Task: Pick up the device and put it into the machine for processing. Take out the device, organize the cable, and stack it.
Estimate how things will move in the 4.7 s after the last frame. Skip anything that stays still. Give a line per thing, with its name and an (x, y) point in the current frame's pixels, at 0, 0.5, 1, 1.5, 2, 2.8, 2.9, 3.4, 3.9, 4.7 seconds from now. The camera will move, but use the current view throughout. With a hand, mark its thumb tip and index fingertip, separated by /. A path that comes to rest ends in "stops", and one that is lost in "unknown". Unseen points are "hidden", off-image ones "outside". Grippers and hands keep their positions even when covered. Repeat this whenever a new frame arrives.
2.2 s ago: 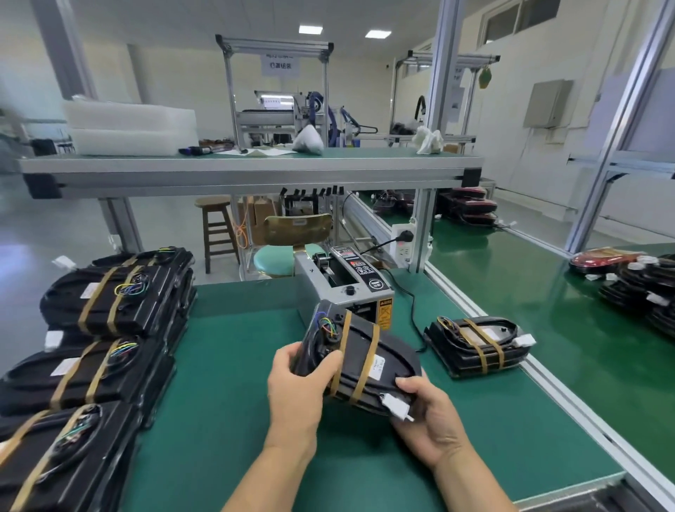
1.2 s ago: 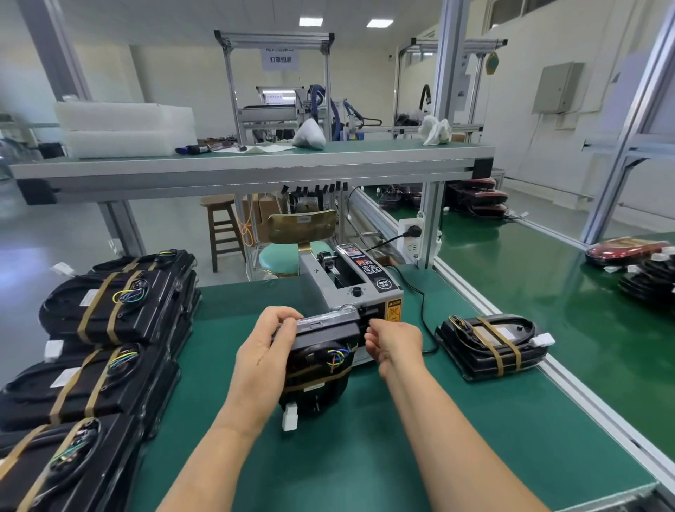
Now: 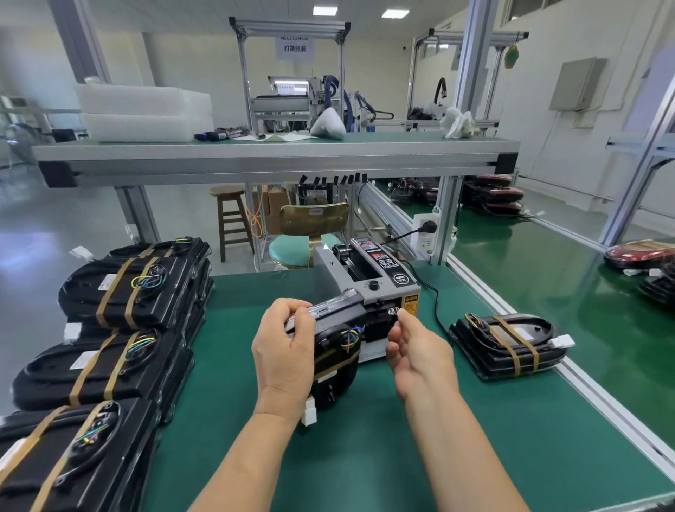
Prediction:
black lamp unit with cable and two tan bands: (329, 352) (334, 350) (336, 354) (331, 356) (327, 355) (324, 353) (324, 353) (325, 352) (323, 351) (306, 347)
left hand: (302, 309)/(315, 313) (314, 305)/(323, 313) (307, 308)/(322, 315) (305, 310)/(319, 319) (308, 309)/(314, 316) (308, 310)/(312, 318) (304, 309)/(310, 317) (315, 302)/(309, 318) (313, 304)/(307, 316) (278, 307)/(307, 293)
right hand: (392, 314)/(396, 320) (363, 304)/(363, 304) (345, 310)/(338, 304) (343, 312)/(330, 312) (339, 320)/(328, 318) (335, 320)/(325, 316) (334, 320)/(321, 315) (334, 319)/(323, 315) (373, 308)/(365, 296) (389, 323)/(388, 323)

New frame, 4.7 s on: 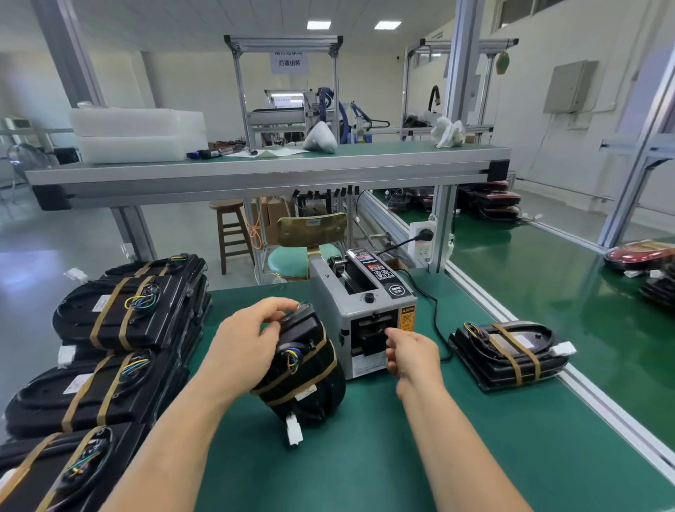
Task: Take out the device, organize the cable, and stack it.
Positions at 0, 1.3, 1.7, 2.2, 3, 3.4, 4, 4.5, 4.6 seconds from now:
black lamp unit with cable and two tan bands: (301, 364) (304, 380) (326, 393) (312, 404) (339, 401) (334, 404) stops
left hand: (272, 324)/(300, 309) (291, 361)/(284, 342) (301, 382)/(293, 361) (272, 386)/(274, 371) (305, 385)/(301, 353) (307, 391)/(313, 365) (288, 357)/(284, 355) (258, 350)/(260, 349) (275, 366)/(275, 372)
right hand: (387, 335)/(385, 335) (382, 339)/(383, 331) (398, 339)/(393, 335) (378, 341)/(385, 333) (374, 338)/(371, 340) (318, 353)/(322, 358) (302, 356)/(306, 362) stops

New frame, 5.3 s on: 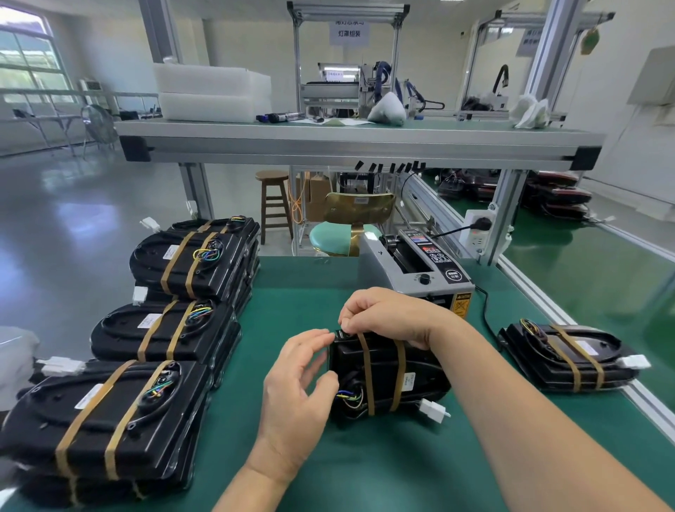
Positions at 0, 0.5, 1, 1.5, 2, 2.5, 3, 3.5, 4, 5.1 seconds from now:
black lamp unit with cable and two tan bands: (385, 375) (384, 375) (384, 376) (380, 375) (384, 377) (392, 377) (396, 376) stops
left hand: (327, 375)/(341, 338) (325, 376)/(334, 331) (322, 380)/(338, 336) (318, 377)/(334, 341) (334, 369)/(353, 339) (390, 291)/(391, 324) (406, 314)/(369, 348) (404, 320)/(367, 346) (405, 321)/(367, 345) (424, 369)/(409, 341)
right hand: (346, 328)/(343, 331) (339, 330)/(343, 337) (340, 331)/(345, 339) (347, 298)/(373, 322) (403, 311)/(421, 342) (411, 314)/(406, 313) (407, 286)/(403, 313) (406, 310)/(408, 317) (426, 310)/(427, 316) (428, 347)/(423, 349)

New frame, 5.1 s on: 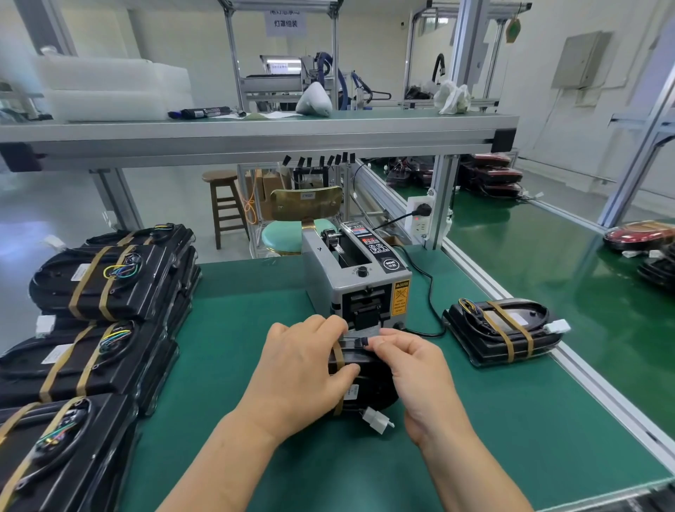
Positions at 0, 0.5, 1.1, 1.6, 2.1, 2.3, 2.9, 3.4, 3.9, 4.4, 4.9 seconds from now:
black lamp unit with cable and two tan bands: (340, 377) (340, 377) (340, 379) (342, 377) (342, 377) (344, 375) (349, 373) (330, 363) (320, 366) (328, 368) (331, 372)
left hand: (360, 364)/(346, 338) (354, 366)/(347, 346) (353, 367)/(349, 349) (352, 369)/(358, 349) (349, 363)/(354, 346) (346, 363)/(351, 345) (364, 369)/(364, 327) (327, 372)/(313, 328) (323, 370)/(314, 323) (333, 360)/(319, 318) (336, 361)/(314, 313)
right hand: (365, 341)/(358, 345) (368, 339)/(359, 348) (370, 341)/(364, 353) (368, 340)/(362, 349) (390, 337)/(385, 340) (386, 355)/(382, 344) (368, 373)/(372, 346) (387, 321)/(379, 317) (373, 304)/(375, 308) (364, 299)/(366, 302) (343, 318)/(334, 314)

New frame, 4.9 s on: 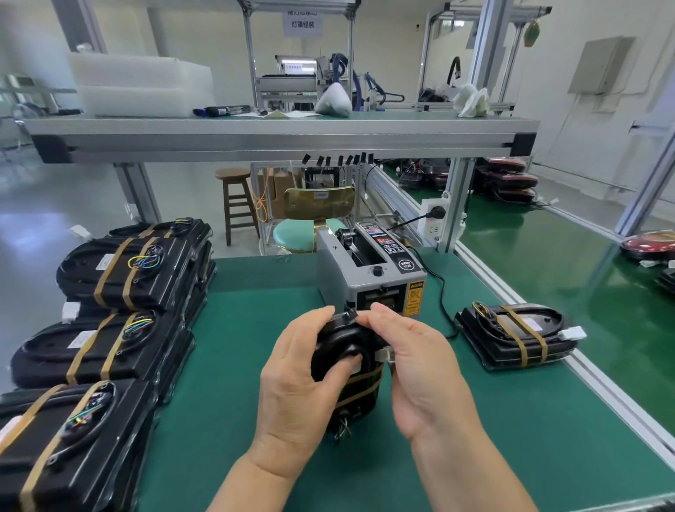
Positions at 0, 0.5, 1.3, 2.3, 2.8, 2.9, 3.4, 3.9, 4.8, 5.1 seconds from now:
black lamp unit with cable and two tan bands: (348, 367) (351, 369) (357, 367) (313, 365) (332, 376) (334, 377) (349, 378) stops
left hand: (353, 357)/(333, 309) (351, 357)/(341, 318) (362, 371)/(363, 309) (286, 366)/(269, 320) (306, 403)/(301, 345) (308, 401)/(300, 346) (327, 394)/(313, 343) (328, 392)/(316, 352) (327, 397)/(323, 352) (326, 398)/(323, 351)
right hand: (362, 314)/(354, 310) (361, 318)/(352, 312) (390, 325)/(381, 305) (395, 310)/(392, 310) (387, 304)/(387, 308) (388, 304)/(388, 307) (355, 348)/(338, 343) (352, 357)/(335, 355) (346, 362)/(329, 359) (396, 333)/(384, 326)

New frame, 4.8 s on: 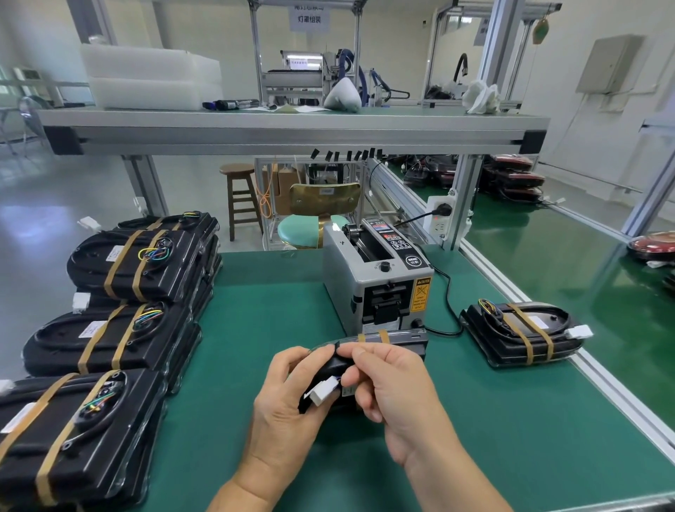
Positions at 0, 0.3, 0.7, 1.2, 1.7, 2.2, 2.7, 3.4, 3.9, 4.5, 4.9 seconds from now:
black lamp unit with cable and two tan bands: (359, 372) (360, 371) (366, 370) (369, 364) (367, 364) (369, 365) (381, 364) (388, 363) (390, 363) (385, 362) (365, 361)
left hand: (335, 390)/(331, 346) (333, 391)/(332, 344) (332, 390)/(345, 335) (380, 343)/(359, 333) (373, 345)/(381, 311) (373, 347)/(379, 314) (380, 347)/(404, 319) (380, 350)/(402, 314) (383, 345)/(409, 314) (384, 353)/(387, 334) (358, 348)/(355, 313)
right hand: (354, 356)/(337, 353) (405, 328)/(392, 321) (417, 329)/(406, 319) (409, 309)/(405, 310) (395, 300)/(398, 306) (392, 301)/(396, 307) (428, 313)/(425, 315) (415, 328)/(416, 331) (421, 328)/(420, 334) (400, 319)/(402, 323) (401, 339)/(390, 330)

